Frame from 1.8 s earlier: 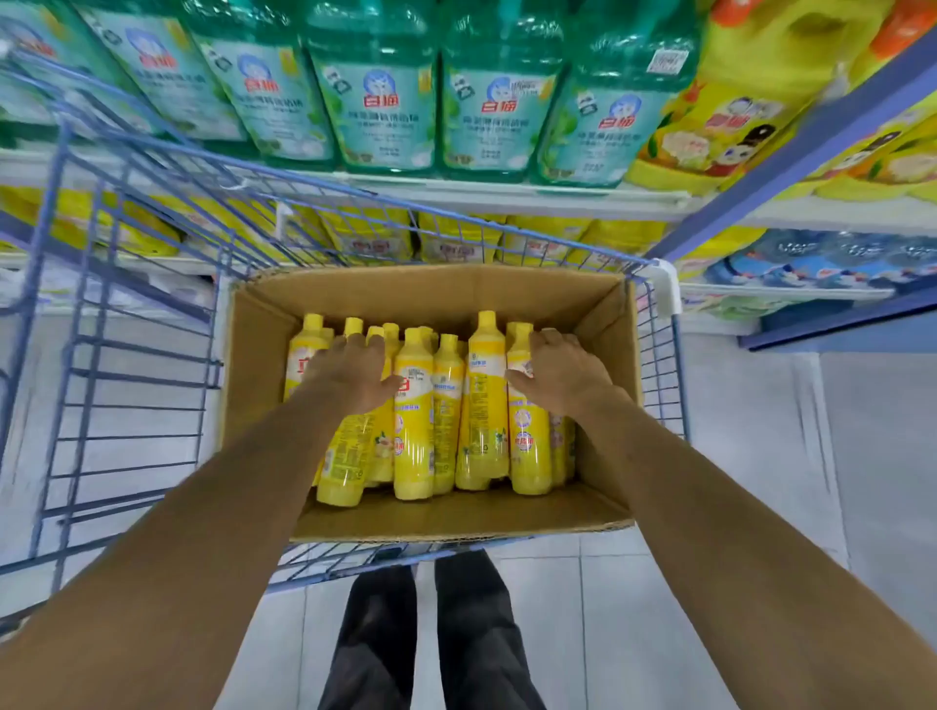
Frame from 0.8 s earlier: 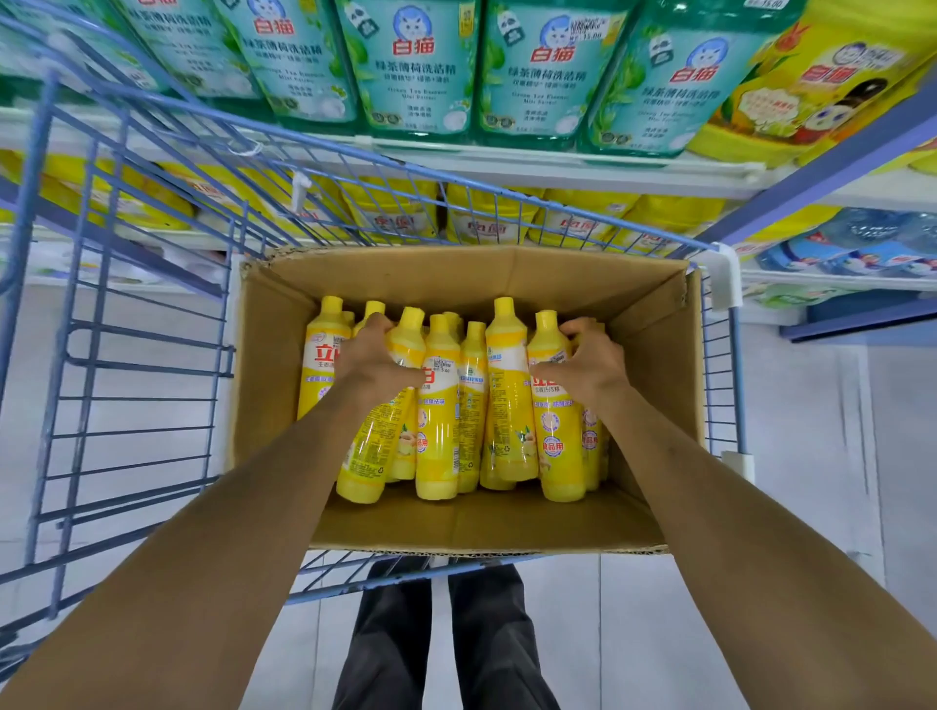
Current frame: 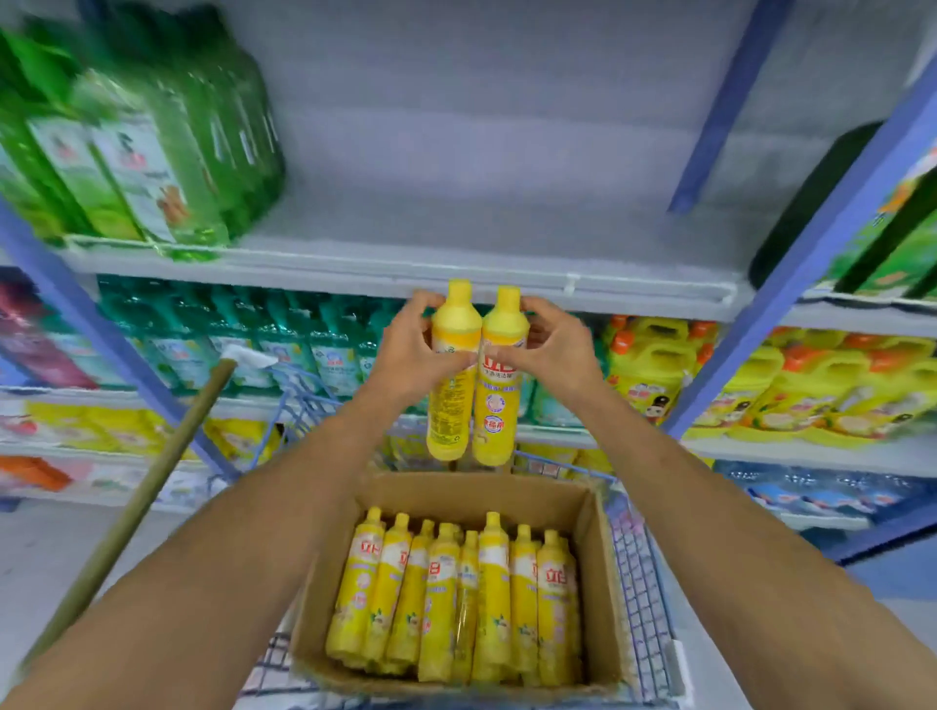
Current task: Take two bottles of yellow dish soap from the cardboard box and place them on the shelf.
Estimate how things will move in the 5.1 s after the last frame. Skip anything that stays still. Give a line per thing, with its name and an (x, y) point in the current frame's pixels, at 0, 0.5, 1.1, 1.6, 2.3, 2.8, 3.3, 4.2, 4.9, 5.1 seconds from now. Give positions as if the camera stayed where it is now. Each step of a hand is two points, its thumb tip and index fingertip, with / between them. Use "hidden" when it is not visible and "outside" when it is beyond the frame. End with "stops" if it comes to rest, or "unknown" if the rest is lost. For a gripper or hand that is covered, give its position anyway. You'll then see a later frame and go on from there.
yellow dish soap bottle: (454, 373) (390, 125) (390, 132) (410, 157) (412, 157) (415, 160) (416, 159) (411, 134) (432, 119) (434, 118)
yellow dish soap bottle: (499, 378) (464, 152) (451, 151) (460, 169) (462, 171) (465, 172) (466, 172) (453, 147) (472, 132) (473, 131)
left hand: (475, 362)/(449, 315) (440, 121)/(397, 63) (438, 137)/(399, 91) (431, 216)/(413, 188) (432, 232)/(421, 202) (436, 237)/(418, 209) (440, 230)/(418, 203) (431, 207)/(410, 187) (454, 195)/(429, 176) (454, 192)/(429, 174)
right hand: (491, 359)/(510, 314) (451, 116)/(481, 57) (439, 133)/(472, 88) (451, 197)/(475, 160) (447, 212)/(473, 186) (449, 211)/(475, 187) (450, 210)/(475, 185) (433, 203)/(453, 185) (457, 197)/(470, 175) (457, 195)/(470, 173)

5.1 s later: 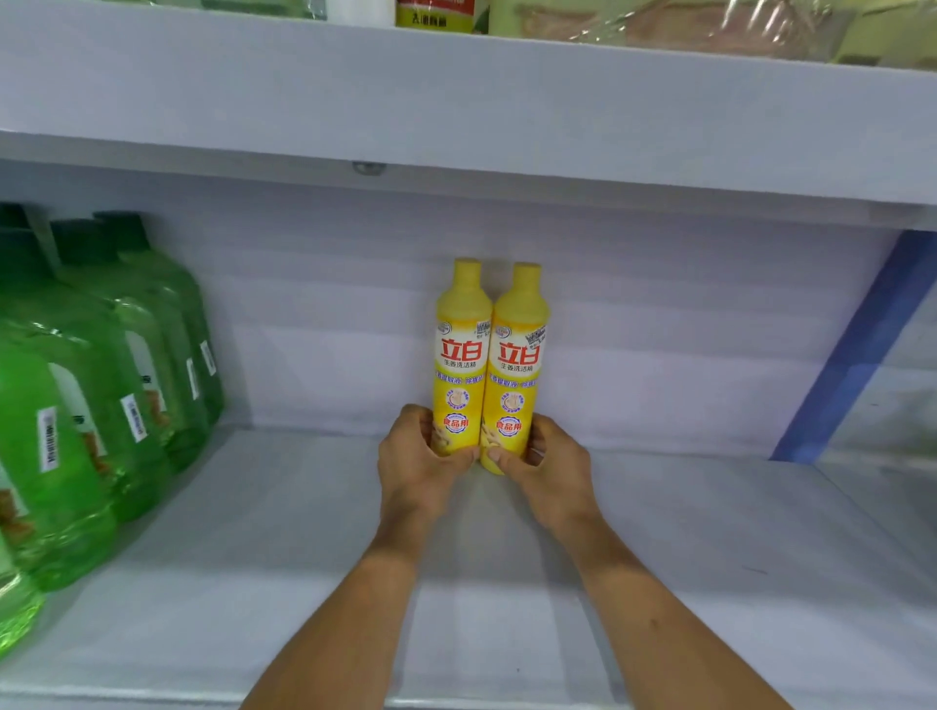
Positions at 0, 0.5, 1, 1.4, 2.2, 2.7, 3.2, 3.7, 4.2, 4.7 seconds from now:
yellow dish soap bottle: (461, 360) (463, 360) (463, 358) (467, 285) stops
yellow dish soap bottle: (514, 367) (516, 368) (516, 366) (532, 294) stops
left hand: (483, 449)/(443, 422) (482, 449)/(442, 424) (490, 446)/(443, 422) (465, 507)/(431, 451) unknown
right hand: (488, 453)/(507, 421) (488, 453)/(508, 420) (486, 452)/(510, 419) (544, 488)/(574, 424) unknown

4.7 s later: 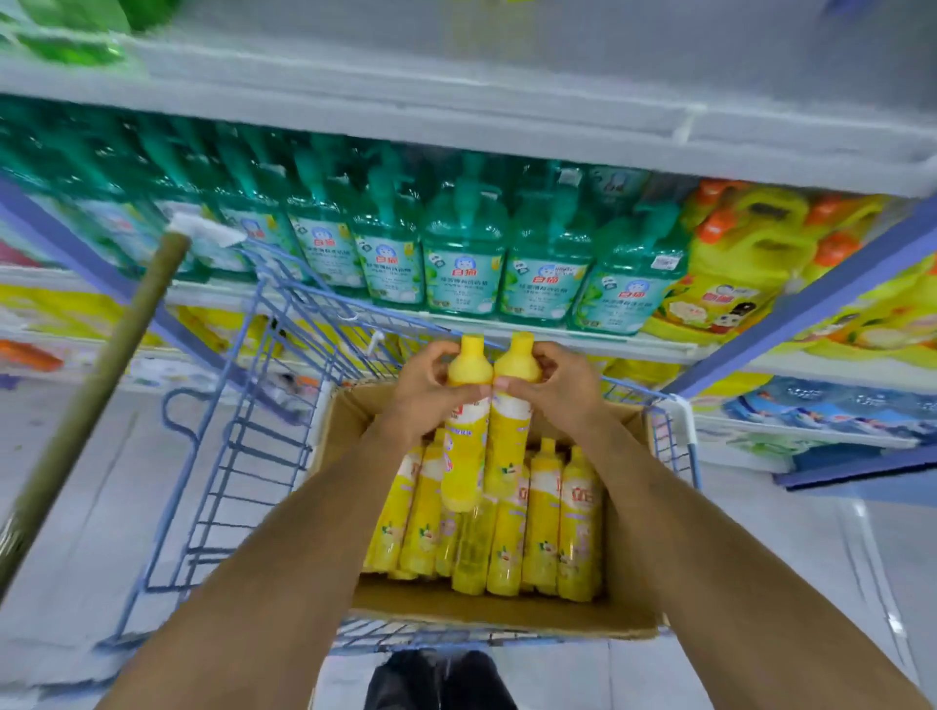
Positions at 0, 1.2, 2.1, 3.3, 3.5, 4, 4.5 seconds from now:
yellow dish soap bottle: (467, 425) outside outside outside outside outside outside
yellow dish soap bottle: (509, 417) outside outside outside outside outside outside
left hand: (484, 396)/(463, 360) outside (460, 2)/outside (475, 12)/outside (476, 12)/outside outside outside
right hand: (493, 381)/(518, 365) outside outside (474, 33)/(518, 6) (473, 28)/(523, 17) (485, 7)/outside outside

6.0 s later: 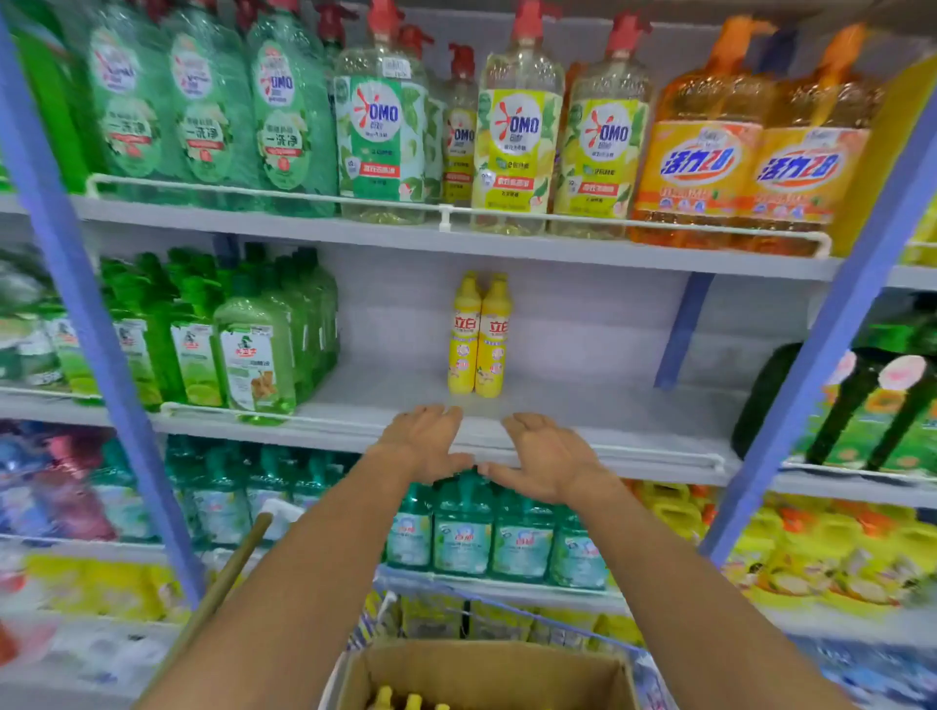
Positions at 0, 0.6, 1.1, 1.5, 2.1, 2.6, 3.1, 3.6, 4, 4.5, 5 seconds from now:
yellow dish soap bottle: (382, 700) (382, 700) (382, 700) (382, 700) (413, 693) (421, 682) (423, 689) (452, 654) (459, 588) (480, 404) (486, 347)
yellow dish soap bottle: hidden outside outside outside outside outside outside outside (519, 610) (523, 420) (515, 360)
left hand: (473, 458)/(454, 411) (463, 688)/(452, 622) outside outside outside outside outside (428, 691)/(427, 686) (475, 538)/(478, 528) (496, 336)/(494, 329) (490, 304)/(485, 297)
right hand: (480, 466)/(507, 422) (506, 669)/(527, 612) outside outside outside outside outside outside (513, 586)/(527, 563) (516, 389)/(522, 357) (501, 335)/(511, 317)

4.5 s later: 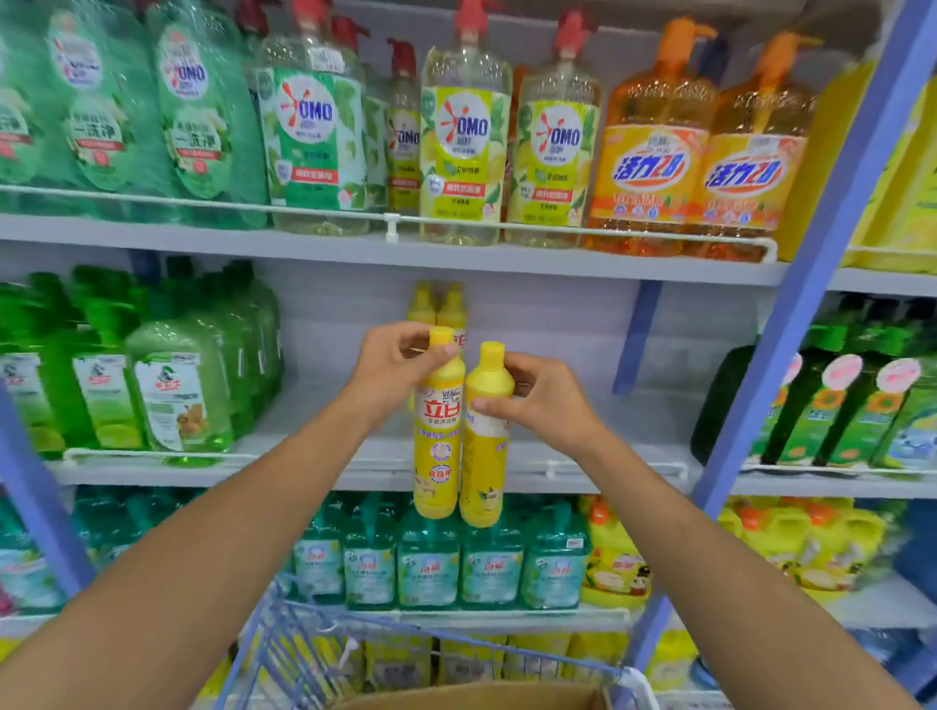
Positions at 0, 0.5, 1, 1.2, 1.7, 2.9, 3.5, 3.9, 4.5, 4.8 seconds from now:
yellow dish soap bottle: (438, 425) (433, 370) (426, 382) (426, 384) (424, 386) (417, 371) stops
yellow dish soap bottle: (485, 436) (471, 372) (463, 385) (464, 389) (462, 389) (452, 372) stops
left hand: (451, 346)/(449, 338) (444, 310)/(438, 303) (438, 372)/(428, 347) (439, 413)/(425, 382) (434, 426)/(417, 398) (424, 411)/(409, 399) (423, 407)/(411, 395) (424, 408)/(411, 396) (417, 429)/(406, 401) (438, 473)/(416, 428)
right hand: (476, 402)/(481, 367) (457, 343)/(467, 323) (451, 375)/(468, 351) (451, 414)/(467, 385) (445, 420)/(466, 393) (433, 413)/(456, 399) (432, 407)/(455, 395) (431, 405)/(453, 395) (438, 417)/(461, 400) (459, 463)/(476, 418)

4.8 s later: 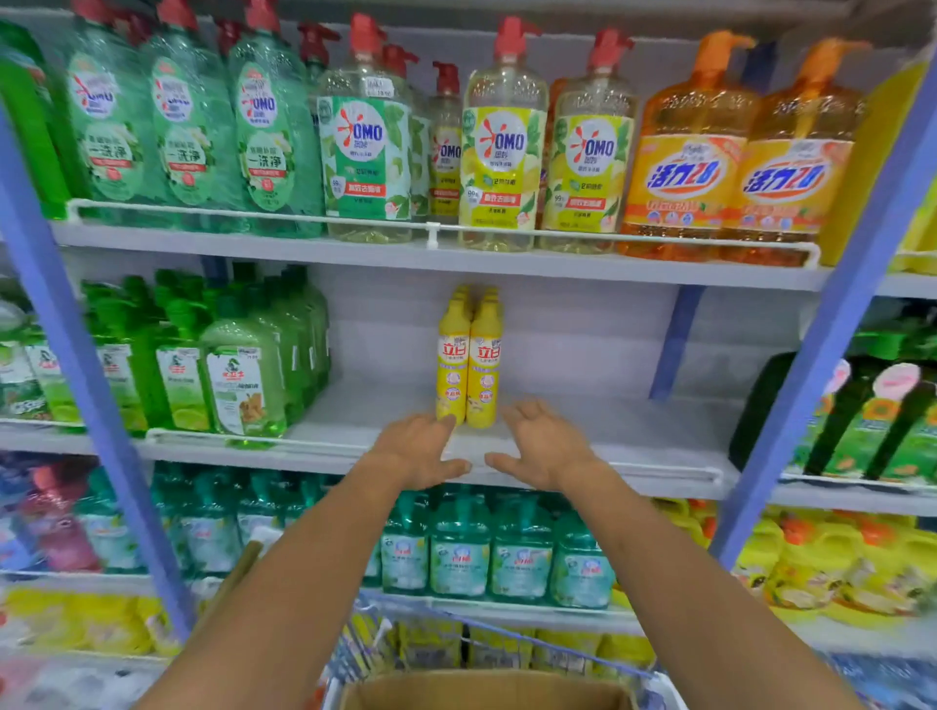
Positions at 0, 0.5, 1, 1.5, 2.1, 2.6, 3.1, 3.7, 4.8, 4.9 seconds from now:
yellow dish soap bottle: hidden outside outside outside outside outside outside (431, 519) (450, 376) (449, 378)
yellow dish soap bottle: hidden outside outside outside outside outside outside (473, 512) (483, 380) (483, 380)
left hand: (470, 466)/(450, 424) (497, 593)/(473, 534) outside/(441, 670) outside outside outside outside (450, 499)/(441, 458) (465, 367)/(451, 340) (464, 377)/(448, 349)
right hand: (490, 459)/(508, 417) (513, 582)/(535, 528) outside/(512, 661) outside outside outside outside (465, 482)/(478, 453) (470, 363)/(491, 343) (471, 367)/(491, 349)

